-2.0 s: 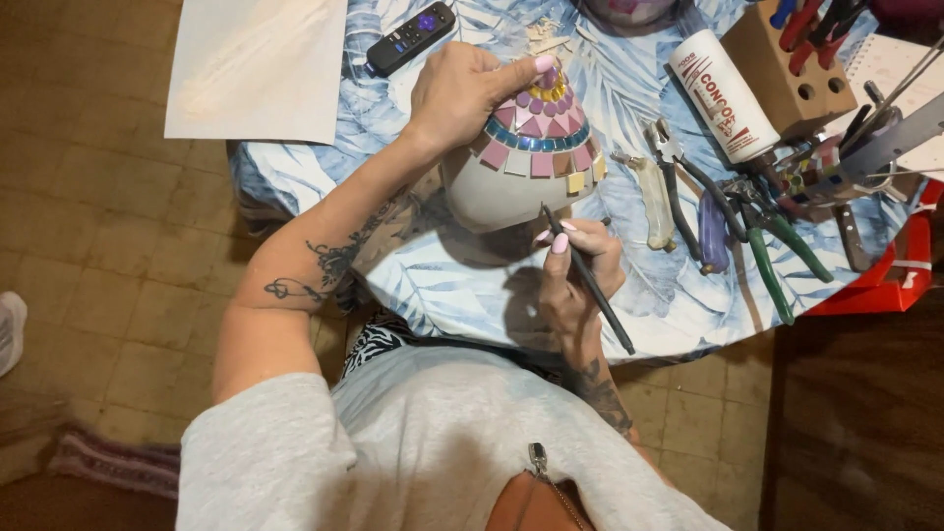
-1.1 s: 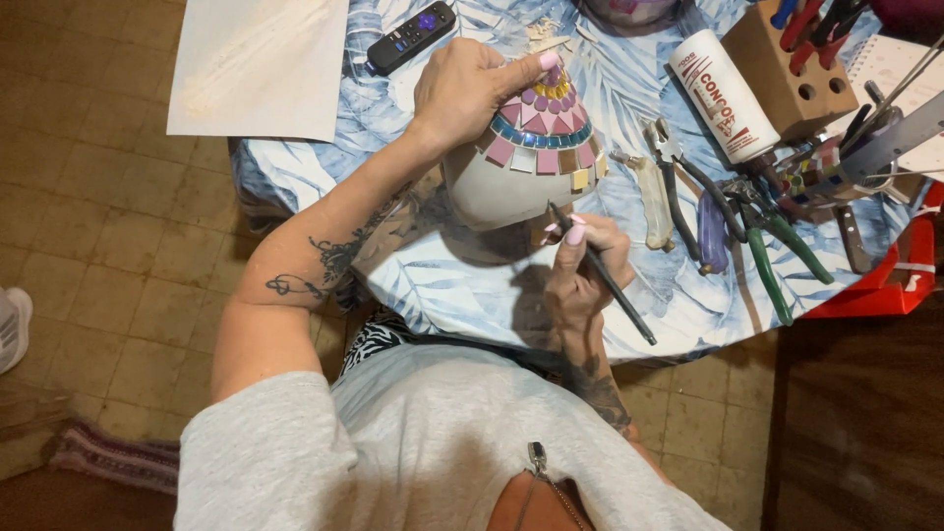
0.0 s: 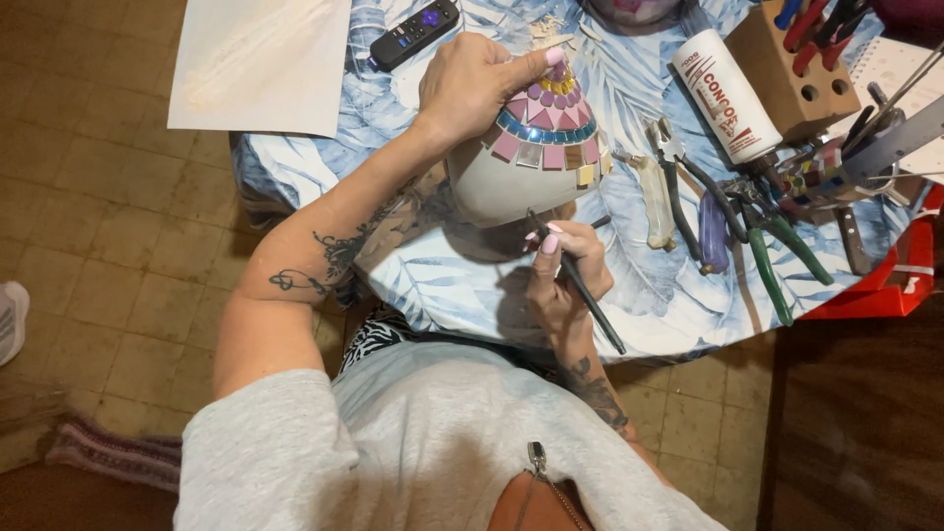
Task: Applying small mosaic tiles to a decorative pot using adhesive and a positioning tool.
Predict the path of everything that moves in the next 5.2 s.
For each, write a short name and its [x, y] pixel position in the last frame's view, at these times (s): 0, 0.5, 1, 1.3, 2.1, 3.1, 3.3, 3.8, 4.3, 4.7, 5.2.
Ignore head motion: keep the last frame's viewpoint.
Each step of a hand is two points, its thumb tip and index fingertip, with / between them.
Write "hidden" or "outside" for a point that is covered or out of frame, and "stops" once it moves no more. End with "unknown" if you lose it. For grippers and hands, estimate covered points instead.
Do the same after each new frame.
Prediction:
thin black positioning tool: [577, 282] [550, 289] [541, 287] [549, 284] [570, 282] [626, 267] [664, 268] [665, 202] [642, 192] [589, 147] [589, 147]
left hand: [557, 52]/[477, 90] [558, 53]/[478, 91] [558, 53]/[480, 93] [558, 53]/[480, 93] [560, 53]/[483, 96] [561, 55]/[486, 98] [561, 55]/[486, 98] [555, 65]/[478, 98] [556, 64]/[504, 114] [551, 67]/[507, 35] [558, 69]/[475, 95]
right hand: [552, 240]/[554, 240] [525, 247]/[530, 244] [518, 245]/[521, 241] [525, 244]/[529, 238] [545, 240]/[550, 237] [604, 222]/[605, 226] [634, 228]/[633, 219] [643, 209]/[647, 239] [630, 203]/[651, 219] [536, 253]/[555, 222] [569, 236]/[579, 224]

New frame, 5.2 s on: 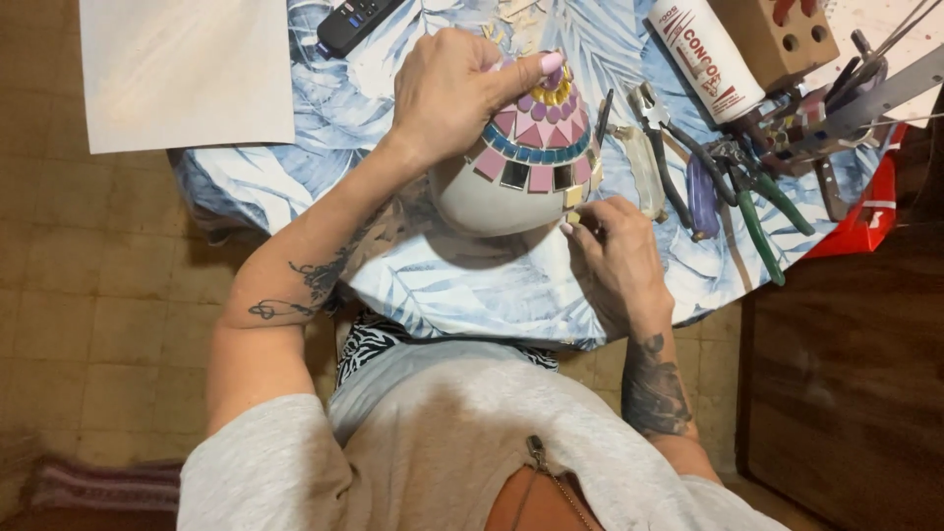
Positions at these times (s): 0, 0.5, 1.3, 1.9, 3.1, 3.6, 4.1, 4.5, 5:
mosaic-covered pot: [518, 155] [515, 153] [499, 87] [489, 93] [513, 184] [499, 181] [471, 182] [466, 171] [468, 169]
white glue bottle: [708, 62] [708, 62] [708, 62] [708, 62] [816, 58] [817, 176] [729, 155] [733, 133] [737, 142]
left hand: [554, 59]/[464, 96] [551, 58]/[461, 98] outside/[477, 10] outside/[473, 58] [524, 103]/[440, 142] [466, 99]/[476, 128] [437, 101]/[451, 127] [440, 95]/[455, 115] [442, 93]/[456, 118]
right hand: [568, 226]/[576, 212] [577, 220]/[613, 181] [598, 193]/[632, 144] [496, 180]/[488, 160] [922, 41]/outside [762, 258]/[843, 94] [641, 240]/[676, 106] [734, 177]/[639, 106] [582, 221]/[614, 130]

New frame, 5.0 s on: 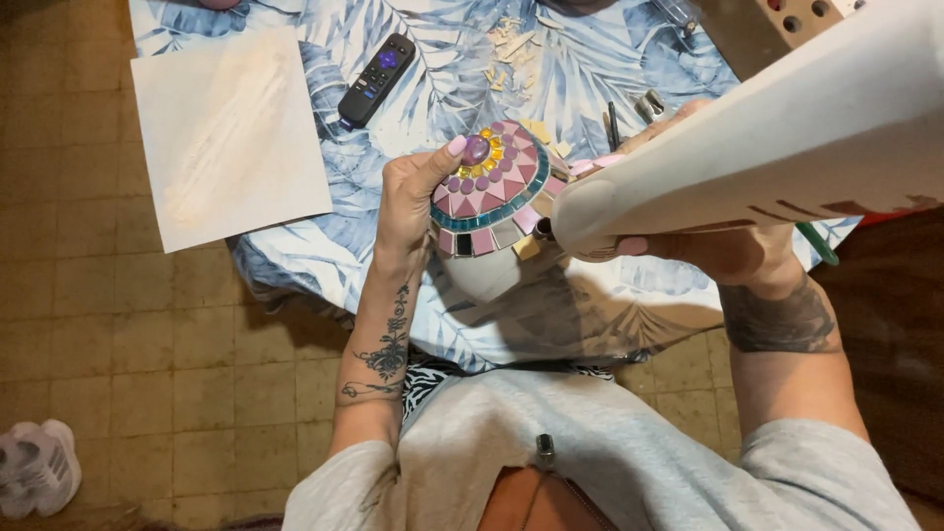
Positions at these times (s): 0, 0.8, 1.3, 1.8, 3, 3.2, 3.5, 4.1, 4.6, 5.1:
mosaic-covered pot: [496, 207] [500, 205] [513, 207] [517, 212] [511, 211] [511, 213] [510, 213] [492, 208] stops
white glue bottle: [752, 155] [774, 165] [611, 35] hidden [563, 40] stops
small yellow tile: hidden hidden hidden hidden [663, 197] [673, 201] [668, 230] [546, 249] stops
left hand: [462, 144]/[478, 162] [463, 142]/[479, 159] [465, 143]/[483, 157] [468, 141]/[478, 166] [465, 142]/[469, 177] [468, 144]/[471, 176] [471, 144]/[470, 180] [476, 135]/[477, 178] [474, 142]/[469, 186] [472, 146]/[468, 188]
right hand: [615, 242]/[630, 155] [659, 254]/[635, 169] [612, 9]/[595, 6] unknown

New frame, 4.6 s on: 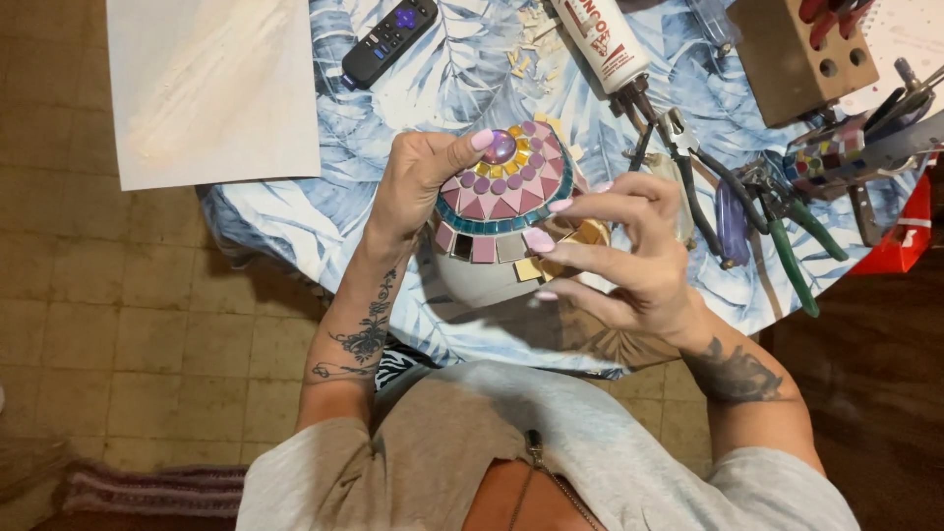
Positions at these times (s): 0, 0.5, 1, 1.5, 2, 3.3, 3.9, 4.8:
small yellow tile: [552, 264] [552, 264] [554, 263] [554, 264] [551, 265] [550, 265] [550, 269] [525, 279]
left hand: [498, 133]/[483, 180] [493, 137]/[480, 181] [495, 137]/[483, 182] [493, 139]/[484, 179] [493, 137]/[479, 183] [494, 143]/[473, 191] [493, 144]/[472, 190] [472, 149]/[471, 175]
right hand: [544, 284]/[547, 252] [544, 271]/[543, 254] [579, 294]/[591, 234] [548, 275]/[558, 251] [548, 273]/[554, 258] [566, 294]/[571, 234] [547, 278]/[545, 261] [582, 313]/[565, 274]

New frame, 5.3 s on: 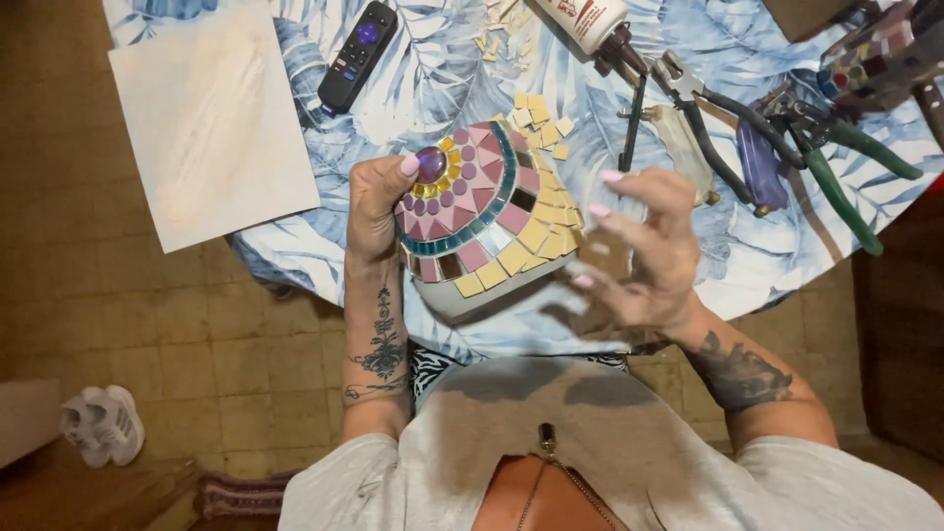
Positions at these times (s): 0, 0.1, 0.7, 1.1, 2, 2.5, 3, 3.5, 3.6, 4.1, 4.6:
right hand: [577, 278]/[588, 216] [560, 296]/[561, 239] [546, 292]/[542, 253] [566, 302]/[566, 236] [587, 272]/[598, 248] [582, 268]/[596, 246] [574, 287]/[588, 239] [561, 301]/[570, 259] [562, 301]/[571, 258] [553, 302]/[570, 259] [581, 319]/[605, 249]

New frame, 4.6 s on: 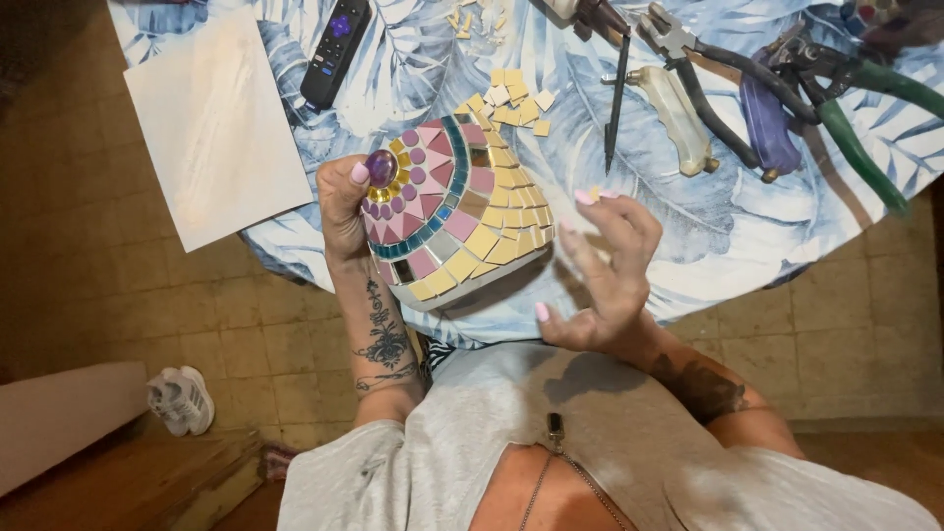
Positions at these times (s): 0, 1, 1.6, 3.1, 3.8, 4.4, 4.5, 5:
mosaic-covered pot: [454, 211] [459, 209] [432, 214] [404, 211] [416, 211] [404, 232] [397, 240] [376, 254]
left hand: [367, 168]/[380, 184] [372, 170]/[382, 185] [322, 175]/[341, 187] [369, 173]/[386, 184] [319, 180]/[350, 179] [308, 177]/[342, 211] [318, 182]/[332, 224] [293, 185]/[297, 249]
right hand: [536, 304]/[557, 230] [549, 302]/[566, 214] [534, 307]/[573, 213] [513, 260]/[509, 258] [449, 295]/[481, 211] [447, 295]/[475, 222] [441, 305]/[465, 237] [456, 326]/[477, 239]

